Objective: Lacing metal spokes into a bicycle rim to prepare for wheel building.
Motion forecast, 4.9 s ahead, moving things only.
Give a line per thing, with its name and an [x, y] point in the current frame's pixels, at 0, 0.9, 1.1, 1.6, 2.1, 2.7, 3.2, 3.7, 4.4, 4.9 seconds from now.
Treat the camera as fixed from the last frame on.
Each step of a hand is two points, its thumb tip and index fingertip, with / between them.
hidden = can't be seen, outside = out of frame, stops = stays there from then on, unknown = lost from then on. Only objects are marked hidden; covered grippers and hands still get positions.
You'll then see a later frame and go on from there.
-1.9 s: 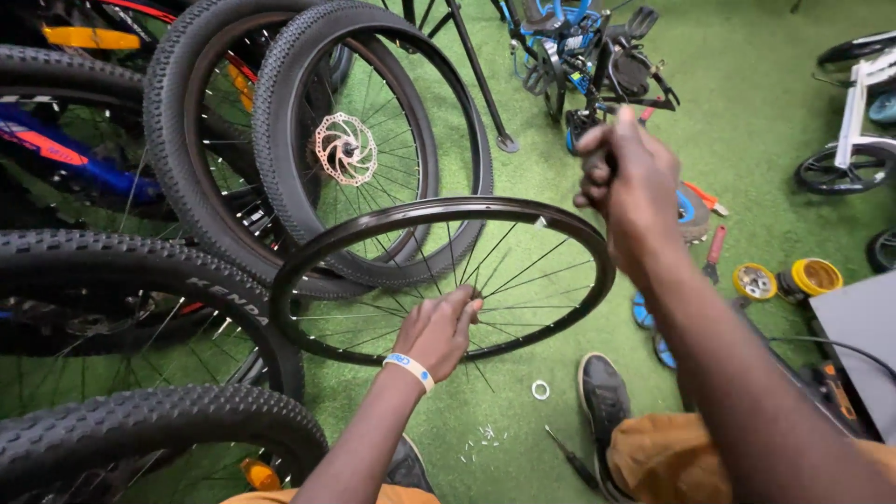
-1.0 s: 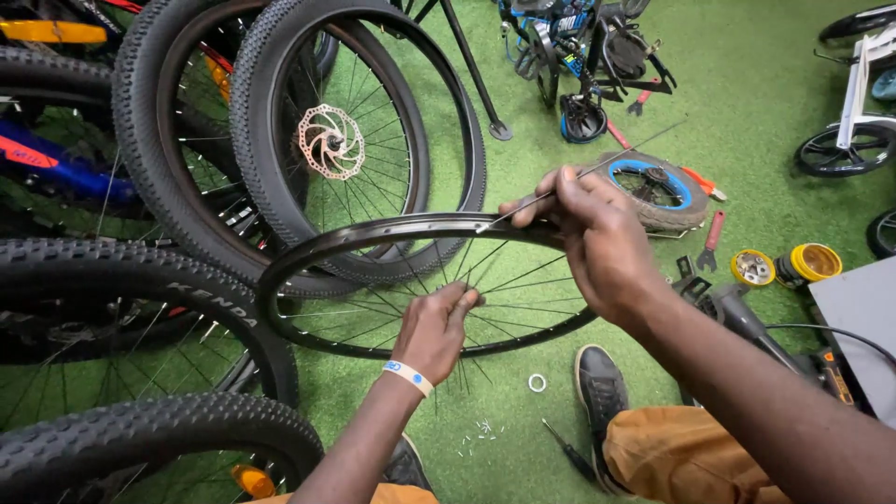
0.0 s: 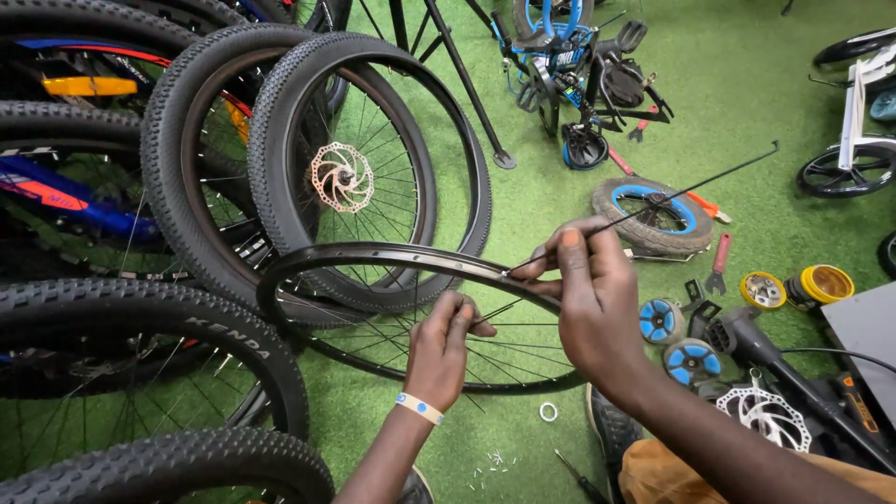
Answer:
loose black spoke: [644, 210] [616, 181] [623, 176] [617, 176] [608, 165] [611, 164] [605, 159] [612, 168] [620, 177] [608, 169]
silver spoke nipple: [505, 273] [522, 252] [528, 247] hidden hidden hidden hidden hidden hidden hidden
left hand: [465, 309]/[483, 320] [473, 293]/[493, 302] [477, 287]/[498, 296] [505, 289]/[517, 289] [504, 287]/[518, 287] [505, 288]/[518, 288] [507, 288]/[516, 282] [519, 275]/[520, 270] [518, 278]/[526, 277] [509, 277]/[516, 270]
right hand: [572, 233]/[548, 249] [555, 217]/[539, 235] [565, 209]/[549, 227] [560, 214]/[546, 233] [550, 212]/[541, 233] [557, 209]/[545, 231] [548, 211]/[544, 230] [545, 216]/[548, 234] [536, 228]/[552, 239] [548, 225]/[547, 230]

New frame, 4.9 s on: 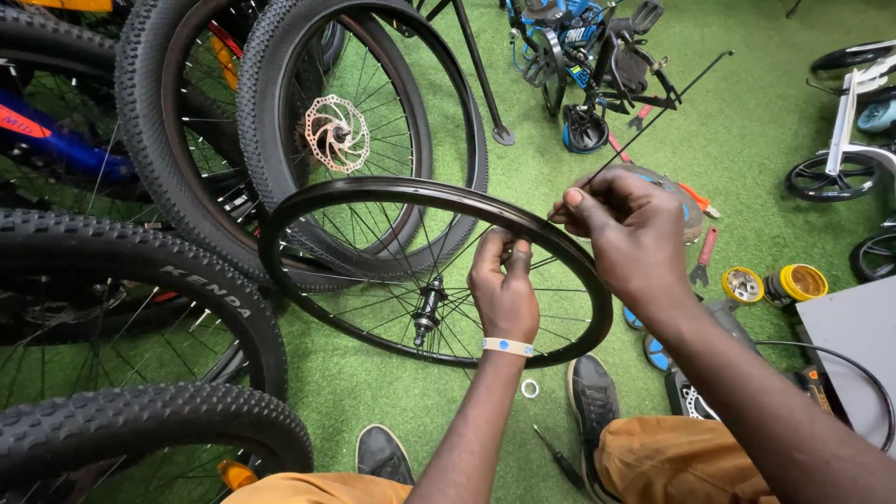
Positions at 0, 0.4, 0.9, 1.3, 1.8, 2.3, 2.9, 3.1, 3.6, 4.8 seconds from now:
loose black spoke: [641, 133] [624, 130] [640, 174] [644, 175] [638, 176] [644, 178] [645, 182] [641, 182] [643, 165] [658, 164]
left hand: [521, 243]/[528, 237] [516, 242]/[531, 238] [530, 247]/[525, 239] [516, 257]/[528, 241] [532, 248]/[537, 245] [532, 251]/[532, 243] [522, 249]/[541, 246] [537, 250]/[531, 238] [528, 246]/[548, 246] [536, 250]/[540, 246]
right hand: [570, 190]/[568, 196] [560, 195]/[560, 186] [604, 196]/[601, 193] [604, 197]/[602, 194] [602, 197]/[601, 195] [608, 198]/[606, 196] [609, 198]/[608, 195] [607, 193]/[606, 193] [604, 190]/[601, 189] [611, 191]/[608, 189]

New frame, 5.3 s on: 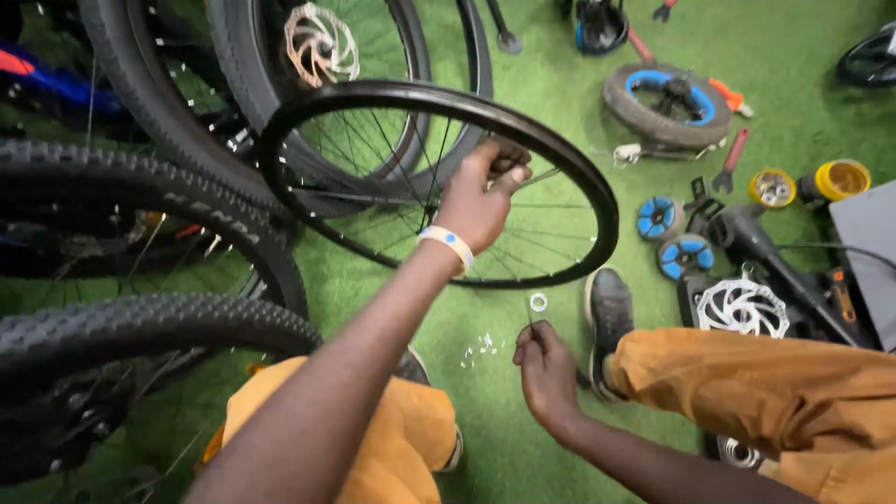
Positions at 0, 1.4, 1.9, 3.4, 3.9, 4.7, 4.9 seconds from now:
black spoked bicycle rim: [440, 185] [424, 170] [428, 182] [450, 175] stops
loose black spoke: [531, 319] hidden [593, 134] [697, 89] [691, 90] [688, 68] [708, 71]
silver spoke nipple: hidden hidden [552, 191] [536, 163] [536, 164] [537, 161] [571, 136]
right hand: [533, 334]/[523, 344] [526, 302]/[531, 303] [549, 202]/[553, 189] [604, 113]/[577, 137] [598, 108]/[577, 136] [589, 114]/[583, 132] [639, 91]/[616, 116]

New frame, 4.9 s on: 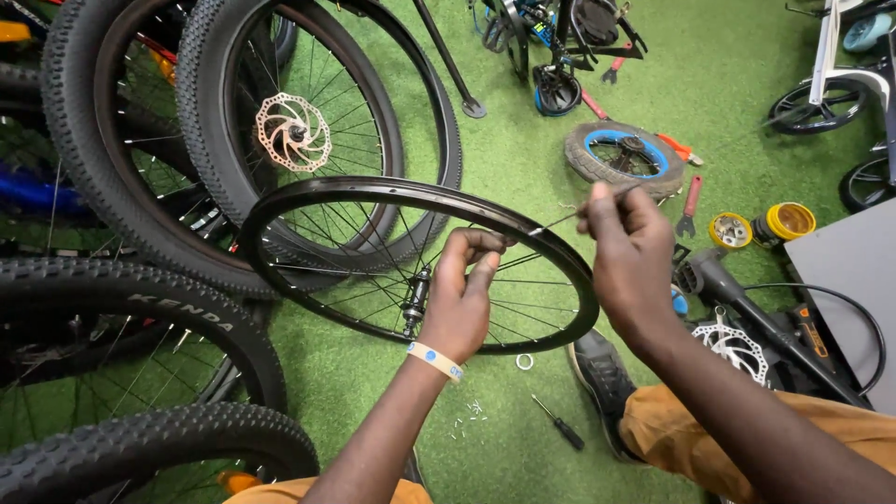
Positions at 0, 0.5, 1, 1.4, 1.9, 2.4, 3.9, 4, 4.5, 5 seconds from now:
black spoked bicycle rim: [420, 266] [422, 267] [421, 269] [420, 268] [434, 273] [418, 275] [409, 282] stops
loose black spoke: [655, 172] [623, 214] [622, 217] [616, 229] [572, 195] [605, 176] [582, 125] [583, 125] [587, 126] [586, 134]
silver spoke nipple: [536, 231] [535, 259] [533, 260] [551, 266] [523, 264] [513, 228] hidden hidden hidden hidden
left hand: [490, 257]/[498, 247] [488, 293]/[510, 279] [498, 290]/[511, 268] [483, 297]/[497, 276] [457, 271]/[473, 247] [442, 270]/[449, 258] [456, 259]/[472, 252] stops
right hand: [594, 190]/[577, 211] [591, 215]/[570, 236] [587, 218]/[568, 242] [594, 231]/[577, 256] [567, 186]/[554, 220] [587, 179]/[561, 197] [501, 198]/[490, 216] [503, 196]/[490, 214] [497, 197]/[497, 220] [482, 207]/[490, 210]

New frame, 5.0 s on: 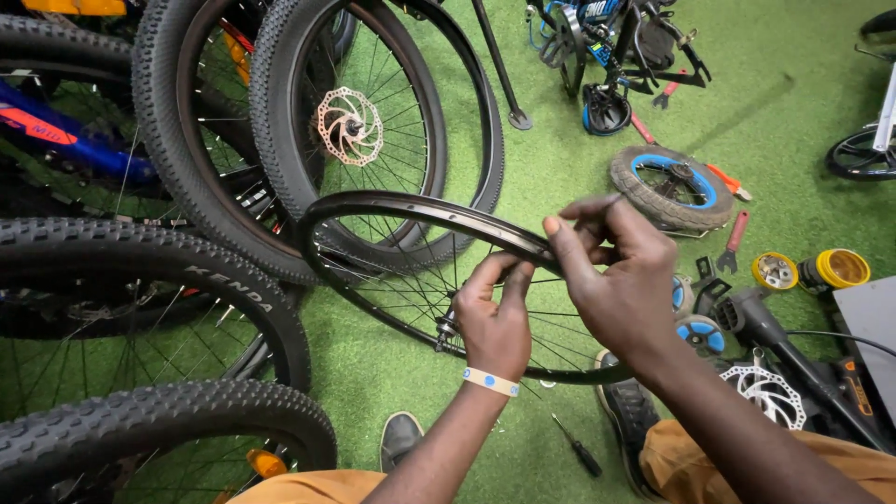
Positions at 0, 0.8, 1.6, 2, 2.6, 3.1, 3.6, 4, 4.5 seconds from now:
loose black spoke: [679, 157] [688, 165] [697, 166] [680, 152] [672, 158] [682, 166] [692, 177] [688, 186] hidden
left hand: [522, 266]/[536, 261] [538, 272]/[530, 260] [532, 269]/[539, 267] [538, 272]/[536, 266] [520, 267]/[536, 266] [525, 266]/[536, 263] [527, 263]/[530, 274] [526, 261]/[528, 274] [503, 239]/[512, 242]
right hand: [557, 218]/[564, 222] [558, 216]/[580, 249] [567, 215]/[578, 226] [569, 222]/[586, 228] [577, 228]/[566, 192] [582, 228]/[579, 199] [588, 221]/[586, 201] [631, 200]/[612, 176] [548, 264]/[573, 231]

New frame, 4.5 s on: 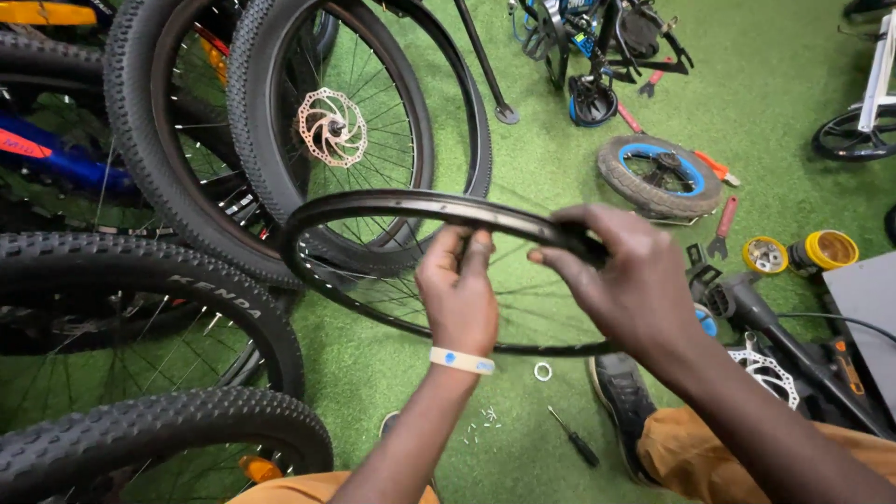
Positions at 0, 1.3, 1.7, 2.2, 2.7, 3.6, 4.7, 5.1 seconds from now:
black spoked bicycle rim: [462, 274] [474, 245] [471, 257] [446, 268] [475, 270] stops
loose black spoke: hidden hidden [492, 404] [518, 358] [570, 264] [656, 228] [651, 236] [654, 246]
silver spoke nipple: hidden hidden hidden hidden [510, 275] [510, 252] [504, 251] [509, 255]
left hand: [485, 235]/[493, 237] [479, 242]/[451, 227] [485, 246]/[466, 257] [455, 252]/[474, 250] [508, 281]/[510, 273] [501, 262]/[508, 255] [493, 260]/[502, 252] [503, 264]/[510, 253]
right hand: [529, 258]/[553, 224] [507, 430]/[495, 420] [501, 425]/[500, 427] [507, 359]/[517, 359] [510, 274]/[529, 281] [602, 210]/[569, 236] [560, 239]/[557, 245] [568, 226]/[556, 248]

